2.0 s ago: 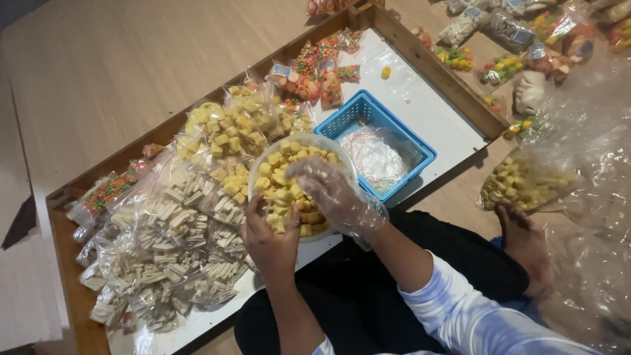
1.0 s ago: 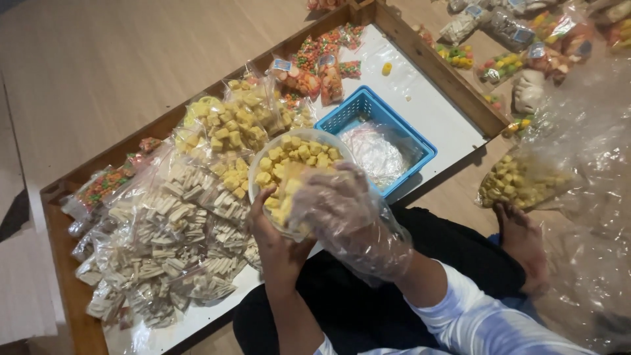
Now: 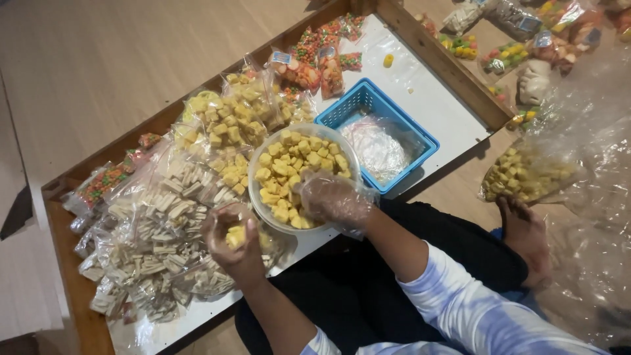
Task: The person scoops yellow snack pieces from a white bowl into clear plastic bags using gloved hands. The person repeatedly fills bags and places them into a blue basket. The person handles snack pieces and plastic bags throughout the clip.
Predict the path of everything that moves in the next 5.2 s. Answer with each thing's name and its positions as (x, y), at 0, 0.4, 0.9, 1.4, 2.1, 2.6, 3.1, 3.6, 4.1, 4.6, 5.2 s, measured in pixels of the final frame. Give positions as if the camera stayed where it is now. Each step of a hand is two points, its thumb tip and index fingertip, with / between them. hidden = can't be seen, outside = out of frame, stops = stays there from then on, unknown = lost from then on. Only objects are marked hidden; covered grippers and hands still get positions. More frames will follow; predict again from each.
clear plastic bag of yellow snack cubes: (238, 238) (276, 205) (275, 208) (287, 209) (288, 209) (245, 249) (251, 243) (248, 216) (276, 194) (274, 186) (286, 191)
left hand: (261, 222)/(223, 211) (290, 202)/(263, 191) (301, 207)/(260, 192) (312, 210)/(272, 192) (312, 209)/(273, 190) (213, 254)/(206, 220) (227, 250)/(197, 228) (259, 204)/(218, 207) (301, 194)/(251, 177) (310, 196)/(253, 173) (315, 204)/(264, 165)
right hand: (280, 181)/(286, 171) (285, 193)/(288, 187) (279, 204)/(274, 193) (285, 182)/(284, 171) (292, 183)/(292, 189) (308, 177)/(316, 165) (307, 211)/(299, 196) (290, 187)/(292, 187) (281, 204)/(275, 185) (280, 196)/(276, 183) (288, 197)/(287, 181)

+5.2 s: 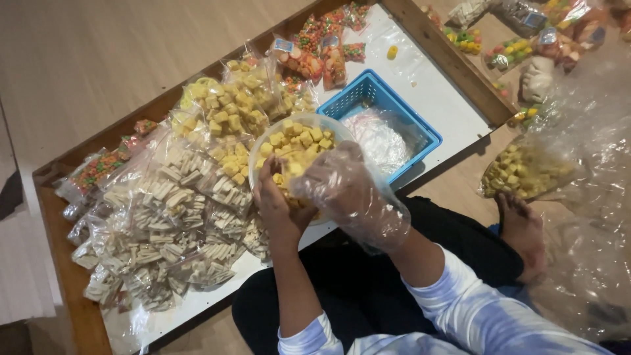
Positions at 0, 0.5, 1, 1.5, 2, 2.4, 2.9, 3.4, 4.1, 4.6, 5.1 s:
clear plastic bag of yellow snack cubes: (295, 183) (273, 194) (280, 191) (282, 191) (283, 193) (282, 194) (282, 191) (287, 188) (290, 193) (290, 188) (300, 198)
left hand: (322, 198)/(272, 157) (296, 191)/(252, 173) (306, 187)/(264, 171) (307, 188)/(264, 171) (306, 188)/(262, 171) (304, 186)/(263, 171) (311, 189)/(264, 165) (309, 196)/(274, 171) (313, 188)/(271, 168) (319, 195)/(264, 171) (304, 188)/(291, 176)
right hand: (299, 189)/(299, 174) (290, 176)/(293, 158) (302, 162)/(310, 143) (313, 185)/(320, 180) (313, 203)/(322, 201) (300, 174)/(304, 154) (314, 180)/(311, 164) (299, 190)/(301, 170) (291, 176)/(294, 152) (307, 179)/(304, 173) (307, 180)/(305, 176)

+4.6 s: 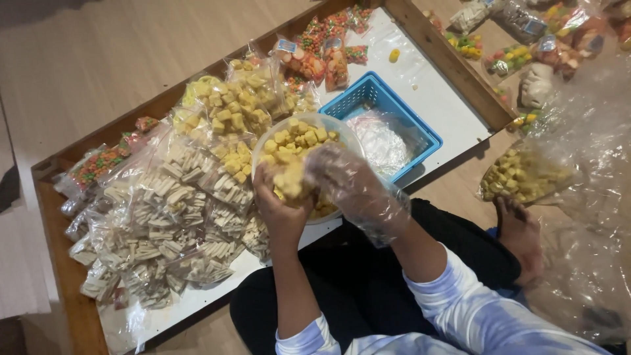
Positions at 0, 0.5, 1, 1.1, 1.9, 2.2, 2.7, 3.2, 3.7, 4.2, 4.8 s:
clear plastic bag of yellow snack cubes: (291, 184) (301, 194) (308, 192) (310, 192) (305, 181) (318, 160) (364, 87) (299, 93) (310, 96) stops
clear plastic bag of yellow snack cubes: hidden hidden hidden hidden hidden hidden hidden hidden hidden (397, 139) (411, 175)
left hand: (320, 192)/(265, 166) (305, 185)/(292, 172) (292, 182)/(289, 191) (290, 181)/(288, 192) (322, 192)/(275, 172) (317, 179)/(300, 168) (304, 178)/(294, 164) (316, 173)/(310, 166) (335, 184)/(327, 177) (392, 155)/(395, 136) (386, 170)/(377, 152)
right hand: (308, 175)/(305, 169) (308, 176)/(307, 173) (311, 176)/(302, 156) (307, 173)/(308, 166) (311, 168)/(309, 157) (330, 129)/(327, 134) (398, 64)/(390, 58) (314, 95)/(313, 93) (466, 101)/(464, 97) (429, 146)/(434, 131) (426, 145)/(431, 132)

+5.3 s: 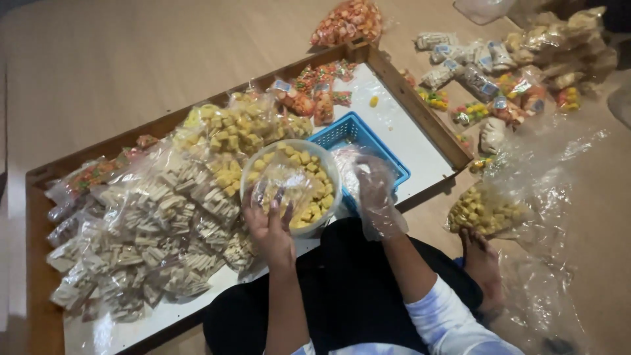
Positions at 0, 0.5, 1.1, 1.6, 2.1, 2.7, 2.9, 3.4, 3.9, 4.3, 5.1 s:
clear plastic bag of yellow snack cubes: (286, 185) (279, 184) (302, 181) (300, 186) (295, 181) (297, 186) (301, 199) (286, 185) (300, 194) (295, 201) (291, 193)
left hand: (274, 203)/(249, 189) (279, 199)/(237, 188) (304, 196)/(301, 190) (297, 199)/(296, 193) (279, 201)/(280, 202) (273, 199)/(255, 180) (270, 200)/(265, 181) (267, 202)/(247, 183) (318, 214)/(292, 166) (305, 198)/(293, 176) (305, 201)/(283, 182)
right hand: (357, 165)/(362, 172) (309, 173)/(302, 166) (302, 168)/(306, 175) (290, 192)/(295, 177) (294, 184)/(291, 188) (307, 186)/(301, 165) (318, 191)/(299, 181) (317, 173)/(311, 162) (300, 187)/(293, 183) (308, 218)/(308, 215) (306, 167)/(306, 165)

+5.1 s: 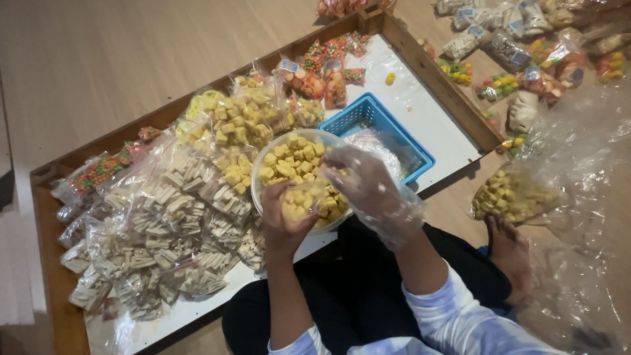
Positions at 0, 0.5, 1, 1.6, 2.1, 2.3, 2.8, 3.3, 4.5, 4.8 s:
clear plastic bag of yellow snack cubes: (303, 201) (287, 201) (280, 206) (299, 199) (295, 200) (296, 195) (267, 215) (278, 203) (299, 192) (299, 194)
left hand: (317, 205)/(293, 185) (312, 207)/(276, 180) (301, 206)/(257, 192) (320, 199)/(288, 175) (321, 202)/(284, 174) (318, 202)/(280, 173) (257, 225)/(224, 199) (297, 199)/(255, 190) (319, 194)/(283, 174) (322, 198)/(283, 177)
right hand: (319, 176)/(318, 172) (281, 181)/(279, 172) (287, 184)/(283, 171) (304, 186)/(306, 176) (302, 195)/(296, 172) (312, 183)/(302, 166) (295, 187)/(307, 159) (299, 183)/(301, 154) (315, 172)/(306, 150) (309, 188)/(299, 160)

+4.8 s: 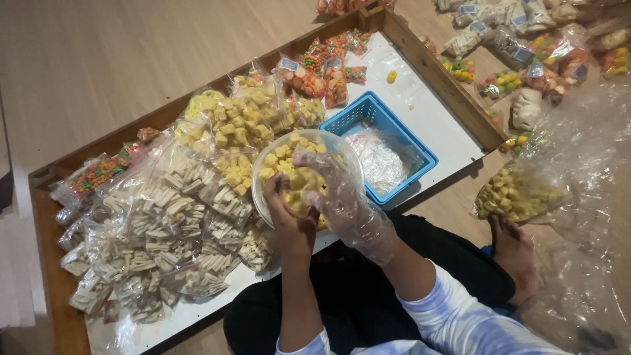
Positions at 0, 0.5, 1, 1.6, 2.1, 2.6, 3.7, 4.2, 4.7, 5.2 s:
clear plastic bag of yellow snack cubes: (300, 196) (278, 209) (268, 232) (289, 199) (299, 191) (294, 191) (298, 186) (302, 187) (286, 200) (278, 204)
left hand: (324, 201)/(283, 179) (275, 208)/(240, 189) (239, 224)/(211, 208) (311, 196)/(272, 183) (320, 191)/(284, 173) (316, 192)/(276, 174) (318, 205)/(285, 183) (323, 209)/(276, 175) (314, 204)/(268, 181) (290, 203)/(252, 186)
right hand: (310, 191)/(300, 162) (309, 206)/(309, 188) (309, 207)/(317, 207) (340, 137)/(329, 133) (319, 146)/(321, 139) (310, 174)/(300, 168) (320, 168)/(318, 171) (315, 180)/(317, 185) (306, 189)/(308, 193) (301, 191)/(304, 193)

